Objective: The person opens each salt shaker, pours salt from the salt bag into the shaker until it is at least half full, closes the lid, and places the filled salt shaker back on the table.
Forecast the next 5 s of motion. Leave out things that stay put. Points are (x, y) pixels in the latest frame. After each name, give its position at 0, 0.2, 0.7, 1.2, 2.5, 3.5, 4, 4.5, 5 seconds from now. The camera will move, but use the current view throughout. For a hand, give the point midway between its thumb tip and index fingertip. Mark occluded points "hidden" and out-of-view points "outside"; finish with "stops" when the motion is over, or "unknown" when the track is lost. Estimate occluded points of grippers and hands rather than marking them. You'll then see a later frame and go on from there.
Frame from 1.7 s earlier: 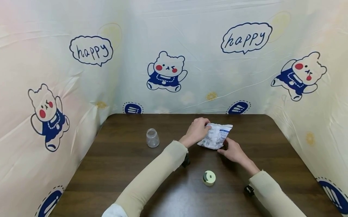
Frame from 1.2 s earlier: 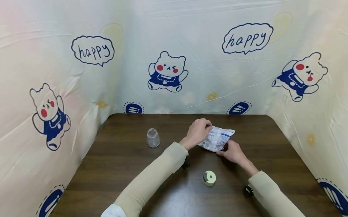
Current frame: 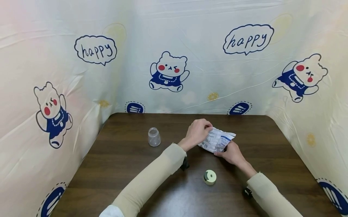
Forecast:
white salt bag with blue print: (217, 140) (217, 140) (216, 141) (215, 141) (206, 128) (202, 118) (198, 116) (195, 116) (188, 115)
left hand: (208, 128) (208, 129) (210, 131) (209, 129) (199, 115) (195, 104) (187, 104) (181, 106) (171, 108)
right hand: (213, 147) (213, 148) (213, 148) (211, 147) (204, 139) (186, 130) (183, 128) (182, 129) (178, 128)

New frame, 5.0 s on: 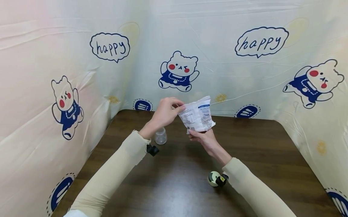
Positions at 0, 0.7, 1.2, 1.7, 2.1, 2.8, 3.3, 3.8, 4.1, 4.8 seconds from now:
white salt bag with blue print: (197, 115) (188, 114) (184, 116) (180, 118) (178, 119) (176, 120) (174, 120) stops
left hand: (181, 107) (168, 107) (163, 111) (159, 115) (156, 117) (154, 120) (152, 121) stops
right hand: (186, 128) (179, 128) (177, 129) (176, 131) (175, 131) (174, 130) (174, 129) (174, 126) stops

